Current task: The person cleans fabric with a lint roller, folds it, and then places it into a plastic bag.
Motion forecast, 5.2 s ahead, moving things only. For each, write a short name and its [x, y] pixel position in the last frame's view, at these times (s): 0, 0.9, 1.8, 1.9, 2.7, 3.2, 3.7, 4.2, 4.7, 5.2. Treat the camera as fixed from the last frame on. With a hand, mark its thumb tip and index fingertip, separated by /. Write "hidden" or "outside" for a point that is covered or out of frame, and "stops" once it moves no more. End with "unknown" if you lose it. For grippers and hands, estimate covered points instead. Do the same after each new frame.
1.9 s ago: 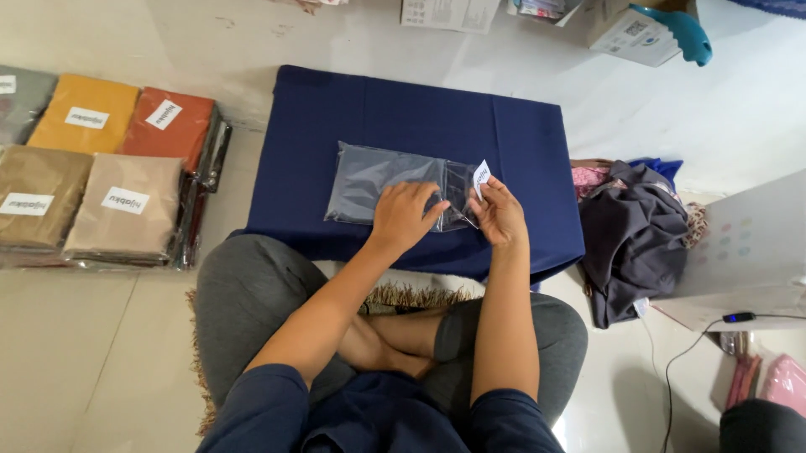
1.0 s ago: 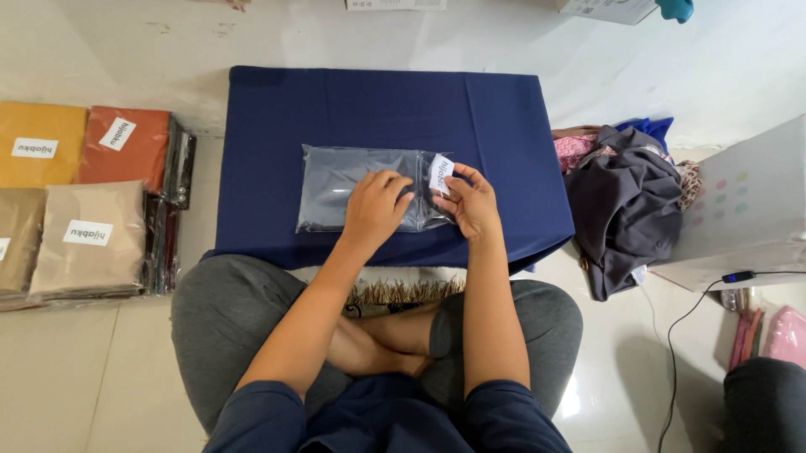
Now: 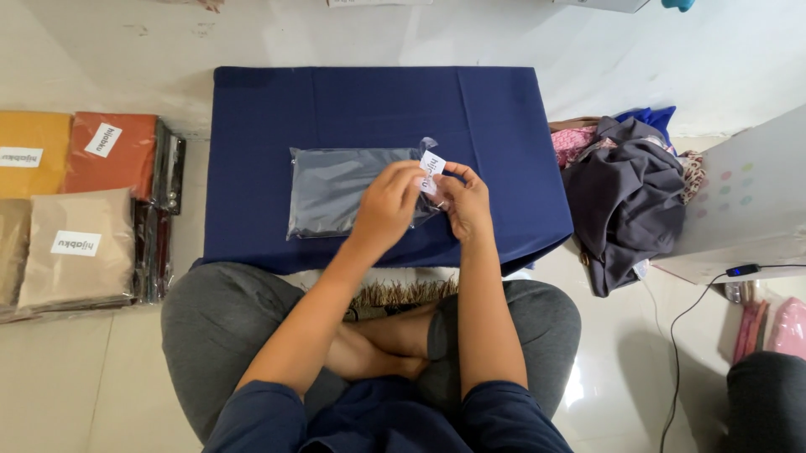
white hijabku label card: [431, 171] [425, 175] [427, 174] [429, 171] [426, 174] [421, 177] [422, 172] [400, 189] [391, 192] [377, 201]
left hand: [418, 176]/[423, 174] [402, 193]/[403, 185] [405, 197]/[407, 180] [405, 196]/[409, 176] [407, 200]/[407, 174] [409, 197]/[411, 176] [414, 198]/[416, 173] [411, 202]/[413, 170] [395, 210]/[386, 170] [392, 213]/[386, 174]
right hand: [436, 177]/[444, 164] [430, 183]/[439, 166] [436, 182]/[441, 162] [438, 177]/[440, 160] [435, 177]/[448, 161] [426, 180]/[438, 162] [426, 177]/[441, 156] [407, 195]/[412, 173] [400, 192]/[405, 172] [395, 202]/[392, 181]

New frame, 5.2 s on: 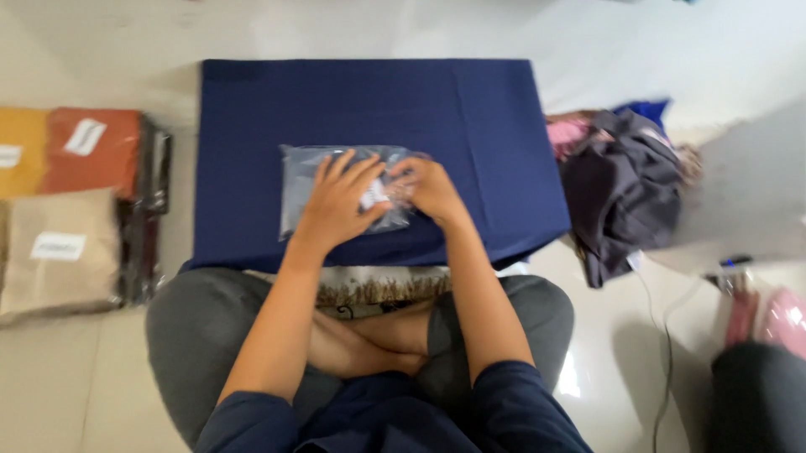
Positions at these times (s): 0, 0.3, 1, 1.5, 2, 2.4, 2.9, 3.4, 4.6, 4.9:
clear plastic bag with folded grey fabric: [350, 191] [343, 189] [364, 179] [361, 179] [379, 179] [379, 177] [375, 163] [434, 51] [408, 147] [414, 145]
white hijabku label card: [374, 194] [369, 197] [383, 177] [368, 185] [373, 182] [371, 178] [371, 169] hidden hidden hidden
left hand: [389, 206]/[383, 167] [393, 202]/[384, 163] [384, 198]/[364, 152] [383, 196]/[365, 153] [385, 198]/[367, 154] [390, 174]/[366, 150] [413, 127]/[404, 118] [406, 68]/[390, 61] [370, 188]/[365, 192] [395, 161]/[387, 147]
right hand: [392, 195]/[389, 174] [392, 191]/[383, 183] [406, 183]/[400, 176] [384, 182]/[382, 179] [449, 179]/[448, 156] [451, 194]/[469, 166] [461, 178]/[481, 154] [493, 83]/[491, 64] [454, 170]/[456, 182] [457, 169]/[460, 184]

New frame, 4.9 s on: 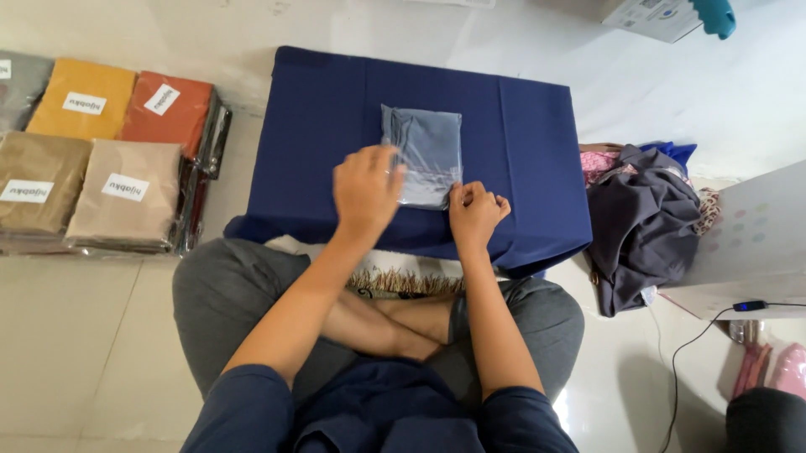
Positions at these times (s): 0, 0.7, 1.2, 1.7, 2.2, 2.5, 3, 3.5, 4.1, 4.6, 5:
clear plastic bag with folded grey fabric: [422, 156] [417, 156] [416, 160] [414, 159] [415, 159] [416, 160] [417, 162] [417, 164] [422, 154] [444, 166] [431, 165]
white hijabku label card: hidden hidden hidden hidden hidden hidden hidden hidden hidden [454, 152] [431, 149]
left hand: [401, 167]/[396, 151] [421, 150]/[420, 113] [414, 150]/[420, 115] [413, 151]/[420, 117] [414, 153]/[420, 117] [415, 152]/[419, 119] [418, 146]/[416, 119] [418, 146]/[413, 121] [405, 200]/[400, 188] [428, 94]/[404, 76] [426, 141]/[420, 108]
right hand: [460, 186]/[461, 200] [411, 135]/[430, 113] [408, 142]/[426, 121] [409, 141]/[425, 122] [409, 142]/[425, 122] [410, 141]/[424, 123] [425, 143]/[432, 118] [422, 146]/[427, 123] [454, 155]/[452, 128] [473, 131]/[480, 128] [444, 139]/[455, 111]

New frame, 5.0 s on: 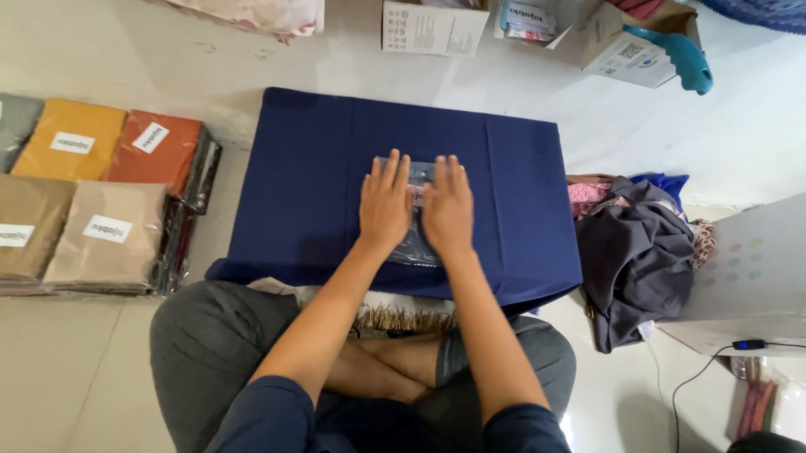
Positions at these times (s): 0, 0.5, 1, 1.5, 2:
clear plastic bag with folded grey fabric: [417, 211] [412, 215] [396, 217] [343, 219] [73, 241]
white hijabku label card: [417, 195] [410, 195] [406, 197] [340, 201] [53, 244]
left hand: [411, 187]/[405, 155] [410, 198]/[405, 170] [412, 184]/[404, 160] [334, 184]/[325, 170] [40, 249]/[46, 262]
right hand: [430, 185]/[441, 158] [411, 198]/[421, 175] [425, 185]/[434, 162] [461, 191]/[456, 180] [454, 201]/[448, 197]

